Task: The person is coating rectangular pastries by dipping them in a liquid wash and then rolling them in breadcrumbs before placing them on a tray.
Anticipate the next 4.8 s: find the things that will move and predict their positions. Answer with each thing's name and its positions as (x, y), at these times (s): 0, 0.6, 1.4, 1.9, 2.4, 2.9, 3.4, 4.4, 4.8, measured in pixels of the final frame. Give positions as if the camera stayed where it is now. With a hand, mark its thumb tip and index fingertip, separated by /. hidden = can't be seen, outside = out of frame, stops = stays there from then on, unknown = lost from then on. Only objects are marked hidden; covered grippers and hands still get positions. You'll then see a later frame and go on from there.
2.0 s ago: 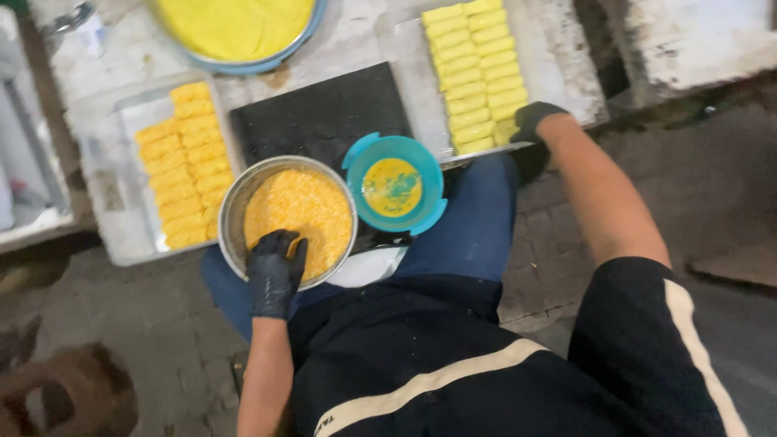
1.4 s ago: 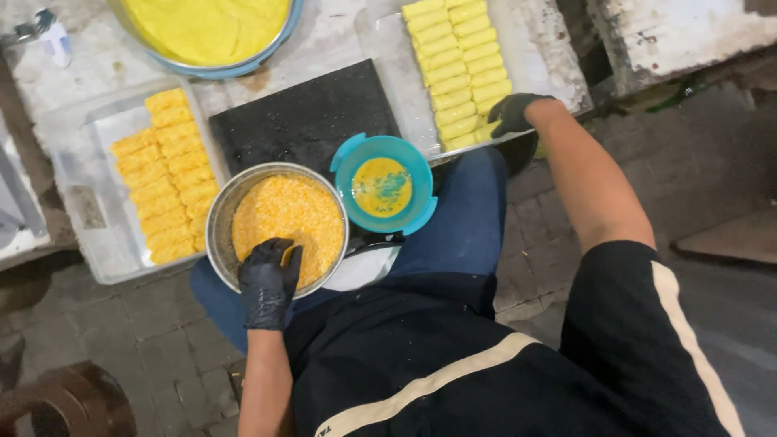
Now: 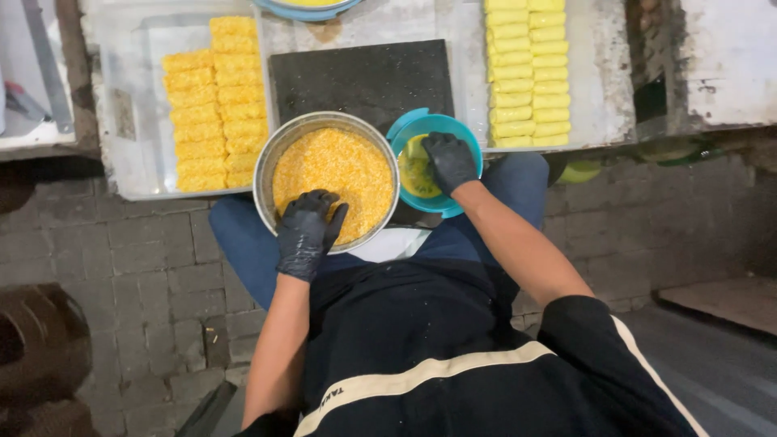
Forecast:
yellow rolled pastry: (418, 151) (422, 160) stops

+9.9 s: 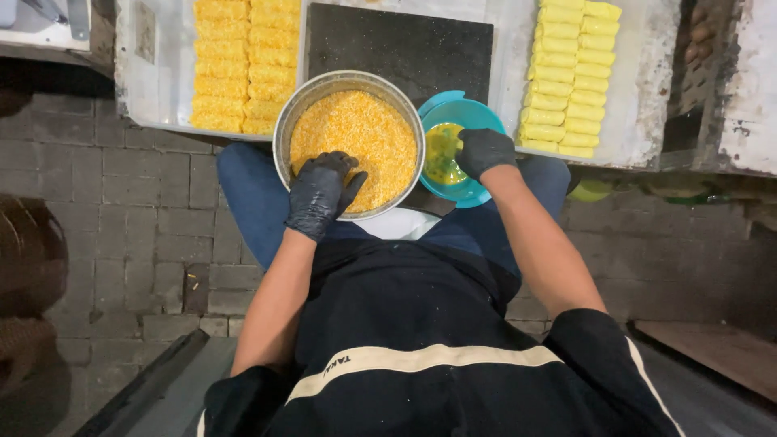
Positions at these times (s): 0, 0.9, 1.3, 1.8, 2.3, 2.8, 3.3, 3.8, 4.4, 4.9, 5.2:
yellow rolled pastry: (453, 144) (467, 147) (464, 150) (464, 141) (482, 134) (474, 145) (483, 135) (477, 142) (490, 137) (496, 135) (500, 128)
right hand: (457, 151)/(461, 137) (471, 155)/(464, 142) (457, 158)/(459, 132) (463, 150)/(469, 129) (495, 140)/(500, 119) (488, 146)/(484, 125) (490, 143)/(495, 122) (482, 142)/(485, 125) (489, 144)/(492, 122) (502, 136)/(501, 119) (509, 132)/(510, 111)

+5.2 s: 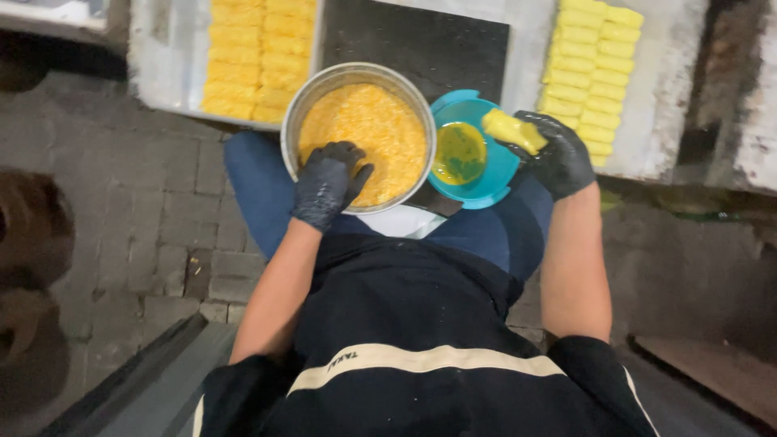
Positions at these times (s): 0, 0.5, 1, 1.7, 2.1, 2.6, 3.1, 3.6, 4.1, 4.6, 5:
yellow rolled pastry: (514, 131) (377, 134) (357, 150) (361, 158) (361, 158) (361, 158) (361, 158) hidden hidden hidden hidden
left hand: (368, 168)/(362, 157) (325, 151)/(335, 128) (333, 149)/(341, 132) (355, 109)/(354, 100) (380, 95)/(371, 102) (405, 107)/(389, 112) (410, 137)/(404, 136) (399, 166)/(401, 163) (388, 107)/(378, 117) (406, 110)/(390, 122) (412, 142)/(403, 142)
right hand: (522, 136)/(524, 115) (385, 144)/(378, 130) (383, 177)/(374, 169) (481, 146)/(482, 135) (483, 143)/(475, 138) (480, 143)/(474, 137) (476, 143)/(468, 137) stops

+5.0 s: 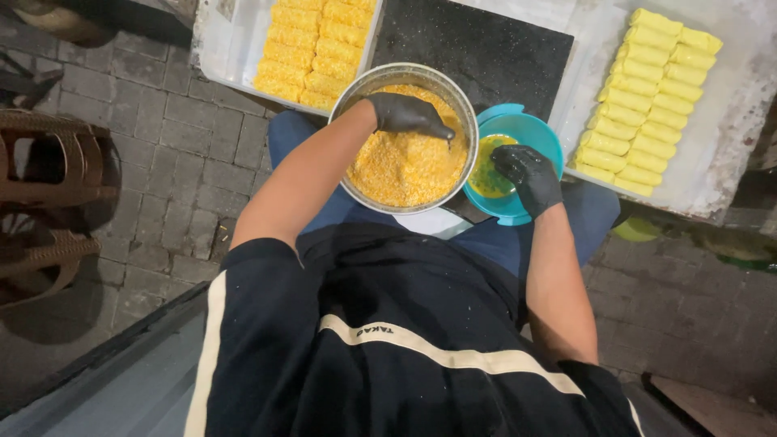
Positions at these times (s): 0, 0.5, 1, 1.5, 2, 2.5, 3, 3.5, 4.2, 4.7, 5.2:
left hand: (454, 144)/(444, 142) (440, 135)/(439, 138) (447, 111)/(430, 123) (439, 147)/(417, 159) (431, 141)/(425, 139) (418, 162)/(426, 140) (409, 179)/(415, 144) (429, 168)/(414, 134) (428, 166)/(419, 119) (430, 164)/(415, 126) (431, 160)/(422, 134)

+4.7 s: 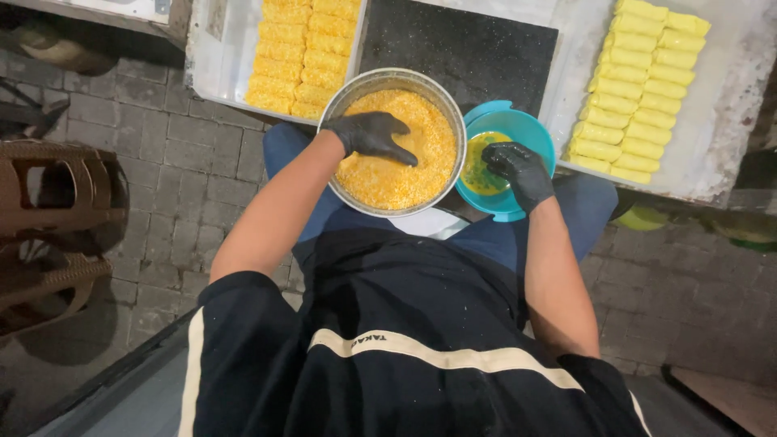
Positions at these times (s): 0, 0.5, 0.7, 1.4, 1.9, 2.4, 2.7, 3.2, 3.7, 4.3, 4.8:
yellow rolled pastry: (392, 141) (391, 147) (389, 130) (391, 130) (392, 130) (391, 130) (391, 130) (390, 130) (342, 85) outside outside
left hand: (418, 169)/(403, 132) (419, 164)/(411, 139) (409, 158)/(402, 116) (399, 147)/(400, 116) (406, 152)/(397, 116) (401, 143)/(391, 112) (406, 149)/(396, 115) (404, 149)/(396, 121) (358, 91)/(337, 81) outside outside
right hand: (494, 154)/(496, 146) (493, 154)/(494, 146) (493, 152)/(493, 145) (494, 152)/(494, 145) (495, 151)/(494, 144) (493, 153)/(493, 147) (495, 156)/(492, 149) (483, 157)/(485, 145) (478, 181)/(479, 152) (482, 175)/(488, 146) (491, 174)/(493, 150)

